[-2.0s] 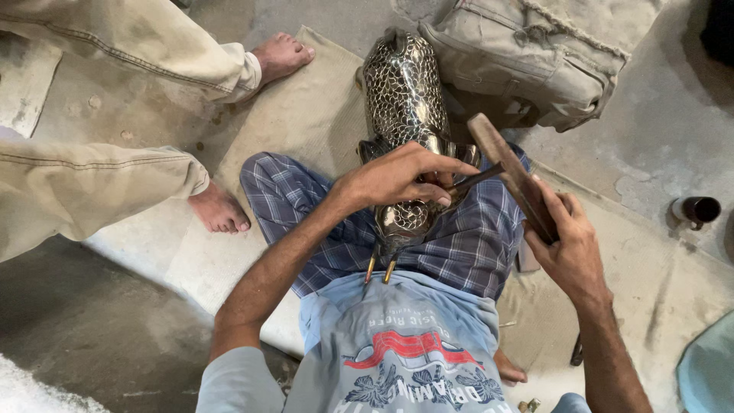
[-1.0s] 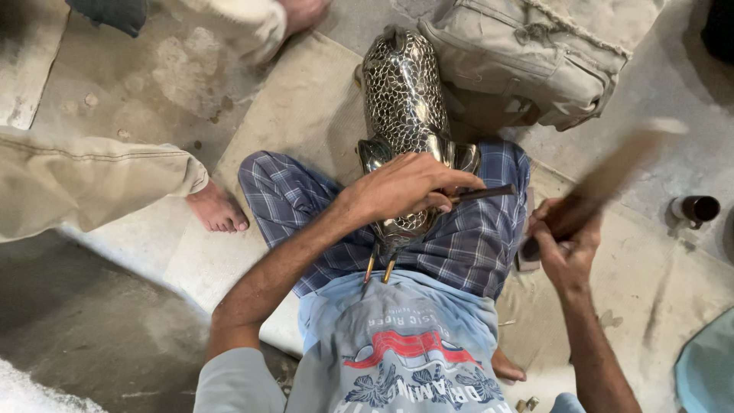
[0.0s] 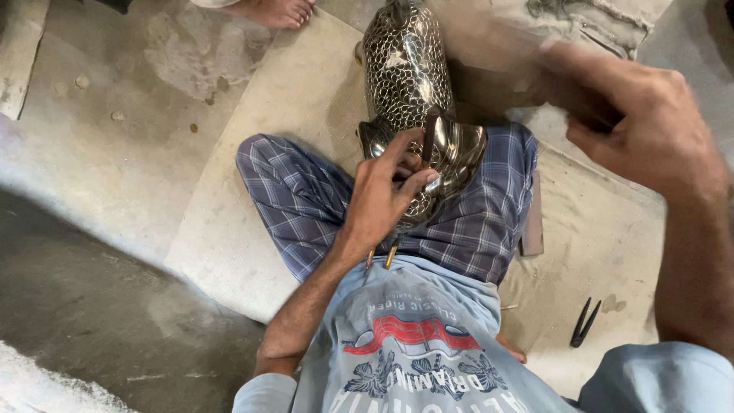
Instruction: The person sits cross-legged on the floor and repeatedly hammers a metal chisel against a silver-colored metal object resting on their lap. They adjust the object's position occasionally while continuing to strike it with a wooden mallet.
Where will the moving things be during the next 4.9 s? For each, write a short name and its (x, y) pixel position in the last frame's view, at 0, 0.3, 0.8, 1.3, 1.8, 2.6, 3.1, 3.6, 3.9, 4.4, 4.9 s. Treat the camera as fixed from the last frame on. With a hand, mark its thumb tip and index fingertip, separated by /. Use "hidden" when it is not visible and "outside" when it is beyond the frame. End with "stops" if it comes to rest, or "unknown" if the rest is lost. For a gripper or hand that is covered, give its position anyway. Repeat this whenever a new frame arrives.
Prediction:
wooden mallet stick: (556, 80) (533, 96) (544, 105) (533, 159) (546, 165) (567, 197) (552, 174) (597, 186) (595, 160) (563, 98) (553, 74)
dark metal chisel: (429, 143) (425, 140) (425, 145) (468, 150) (481, 170) (475, 167) (481, 171) (485, 177) (482, 161) (453, 142) (436, 129)
left hand: (437, 175)/(426, 131) (434, 173)/(420, 133) (436, 180)/(419, 139) (449, 182)/(469, 139) (455, 194)/(482, 156) (449, 191)/(481, 153) (450, 193)/(485, 160) (452, 196)/(485, 168) (455, 187)/(482, 146) (444, 170)/(455, 126) (440, 161)/(435, 119)
right hand: (569, 123)/(552, 50) (588, 118)/(528, 64) (590, 133)/(542, 69) (562, 205)/(551, 145) (565, 211)/(578, 166) (553, 217)/(581, 190) (549, 215)/(575, 170) (562, 204)/(590, 192) (562, 199)/(583, 168) (577, 150)/(587, 80) (577, 103)/(558, 46)

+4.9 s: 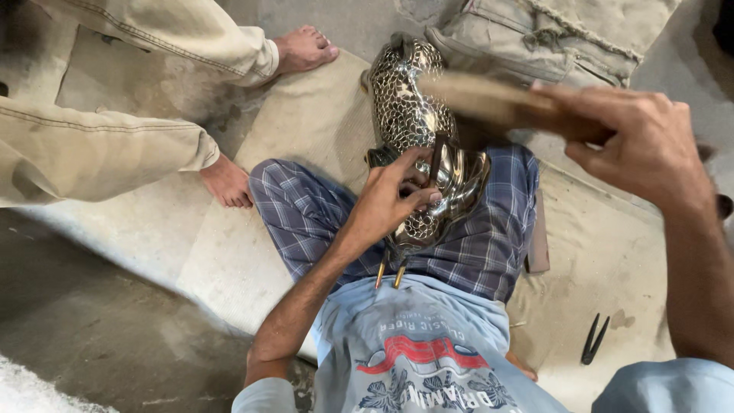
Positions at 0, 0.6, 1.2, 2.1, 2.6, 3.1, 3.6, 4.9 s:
wooden mallet stick: (545, 112) (569, 116) (546, 172) (537, 240) (543, 188) (575, 147) (554, 107) (535, 128)
dark metal chisel: (436, 163) (447, 175) (458, 186) (453, 227) (437, 176) (441, 181) (430, 170) (413, 170)
left hand: (440, 193)/(435, 153) (440, 196)/(433, 158) (442, 212)/(456, 171) (441, 233)/(471, 219) (428, 205)/(436, 167) (432, 207)/(442, 165) (434, 200)/(430, 160) (430, 198)/(411, 164)
right hand: (568, 139)/(547, 88) (573, 150)/(563, 82) (570, 206)/(567, 159) (555, 236)/(558, 229) (553, 228)/(562, 178) (562, 194)/(590, 140) (558, 159)/(565, 92) (561, 147)/(501, 103)

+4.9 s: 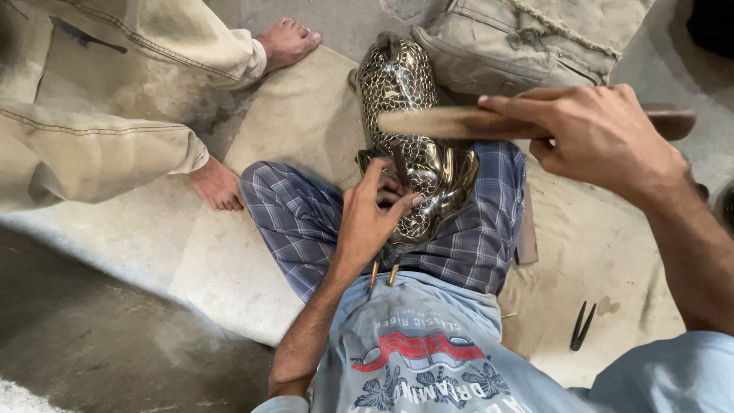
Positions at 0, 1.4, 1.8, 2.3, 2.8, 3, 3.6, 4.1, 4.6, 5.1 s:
wooden mallet stick: (522, 123) (544, 196) (542, 179) (543, 104) (522, 100) (529, 107) (525, 173) (569, 254) (553, 286) (526, 232)
dark metal chisel: (401, 169) (437, 199) (421, 171) (412, 172) (405, 170) (404, 168) (471, 208) (475, 236) (473, 245) (471, 211)
left hand: (419, 196)/(399, 163) (435, 220)/(456, 185) (422, 203)/(420, 162) (419, 198)/(410, 161) (419, 196)/(405, 168) (418, 197)/(403, 167) (448, 227)/(479, 197) (445, 235)/(487, 228) (441, 231)/(482, 234) (448, 227)/(481, 200)
right hand: (547, 141)/(487, 98) (559, 198)/(563, 182) (560, 198)/(565, 160) (554, 146)/(564, 90) (547, 129)/(530, 71) (560, 130)/(530, 80) (514, 210)/(549, 171) (508, 247)/(534, 239) (506, 259)/(524, 257) (492, 256)/(522, 239)

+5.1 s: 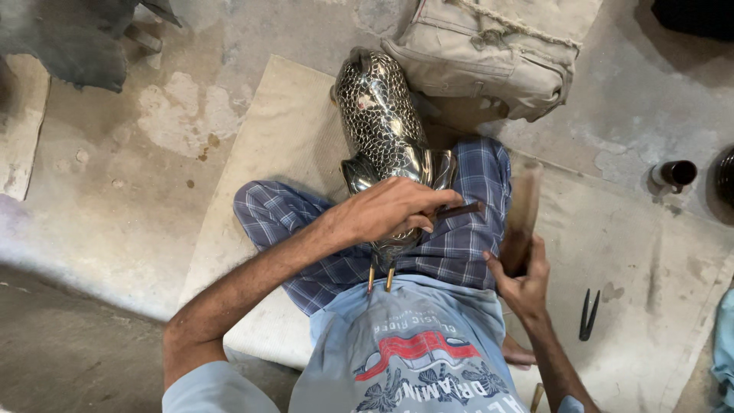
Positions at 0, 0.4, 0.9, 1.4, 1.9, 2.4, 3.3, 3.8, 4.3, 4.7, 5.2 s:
wooden mallet stick: (520, 227) (563, 229) (506, 253) (513, 292) (513, 230) (511, 258) (575, 262) (562, 180) (496, 193) (493, 149) (497, 166)
dark metal chisel: (455, 211) (454, 215) (458, 242) (456, 261) (459, 226) (459, 240) (444, 203) (420, 200) (413, 204) (392, 200) (392, 197)
left hand: (435, 229)/(463, 200) (430, 234)/(461, 204) (426, 238)/(468, 230) (429, 239)/(461, 249) (432, 240)/(467, 215) (430, 242)/(473, 230) (423, 224)/(446, 188) (406, 222)/(418, 186) (407, 224)/(420, 189) (397, 219)/(389, 187) (398, 220)/(389, 187)
right hand: (489, 256)/(516, 235) (515, 252)/(529, 238) (493, 265)/(511, 249) (496, 260)/(514, 269) (488, 255)/(520, 236) (494, 261)/(510, 253) (503, 251)/(522, 252) (505, 215)/(521, 198) (512, 217)/(514, 183) (502, 175)/(511, 125) (519, 174)/(483, 136)

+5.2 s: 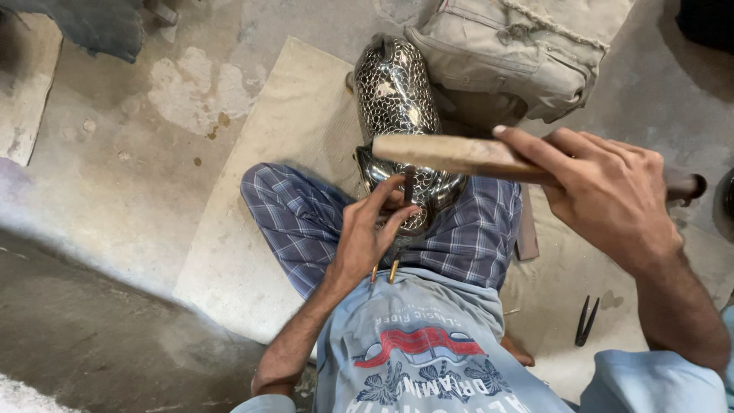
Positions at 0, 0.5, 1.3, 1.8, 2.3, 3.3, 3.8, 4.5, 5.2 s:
wooden mallet stick: (522, 164) (523, 177) (518, 193) (527, 208) (520, 190) (530, 202) (516, 207) (514, 224) (517, 208)
dark metal chisel: (408, 189) (407, 200) (425, 205) (446, 200) (428, 195) (442, 198) (444, 188) (445, 211) (453, 198)
left hand: (413, 213)/(406, 178) (416, 216)/(413, 186) (425, 221)/(443, 190) (423, 219)/(443, 185) (419, 214)/(429, 180) (424, 216)/(442, 184) (421, 211)/(447, 174) (426, 216)/(459, 201) (428, 213)/(457, 182)
right hand: (543, 173)/(511, 132) (549, 183)/(523, 153) (539, 190)/(542, 173) (532, 216)/(543, 194) (535, 202)/(527, 166) (548, 217)/(546, 190) (526, 232)/(532, 201) (524, 231)/(531, 212) (520, 226)/(528, 206)

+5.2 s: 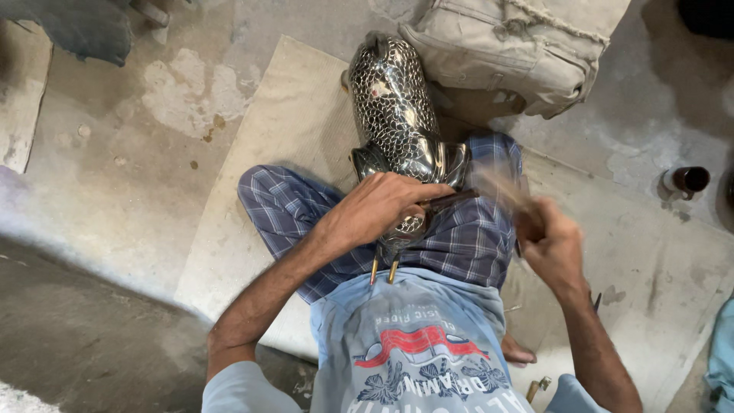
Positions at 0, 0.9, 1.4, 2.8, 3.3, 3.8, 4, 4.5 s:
wooden mallet stick: (516, 206) (517, 207) (514, 247) (570, 218) (569, 243) (540, 198) (503, 206) (545, 233)
dark metal chisel: (451, 200) (445, 199) (449, 234) (447, 203) (418, 157) (457, 188) (457, 196) (458, 208)
left hand: (426, 215)/(454, 183) (422, 218)/(445, 183) (413, 217)/(457, 218) (424, 220)/(448, 188) (411, 183)/(420, 138) (428, 206)/(462, 178) (433, 208)/(468, 185) (428, 210)/(463, 194)
right hand: (520, 225)/(528, 204) (527, 228)/(532, 202) (514, 244)/(527, 232) (539, 211)/(556, 202) (494, 234)/(512, 235) (508, 226)/(522, 224) (504, 234)/(522, 215) (522, 230)/(540, 215)

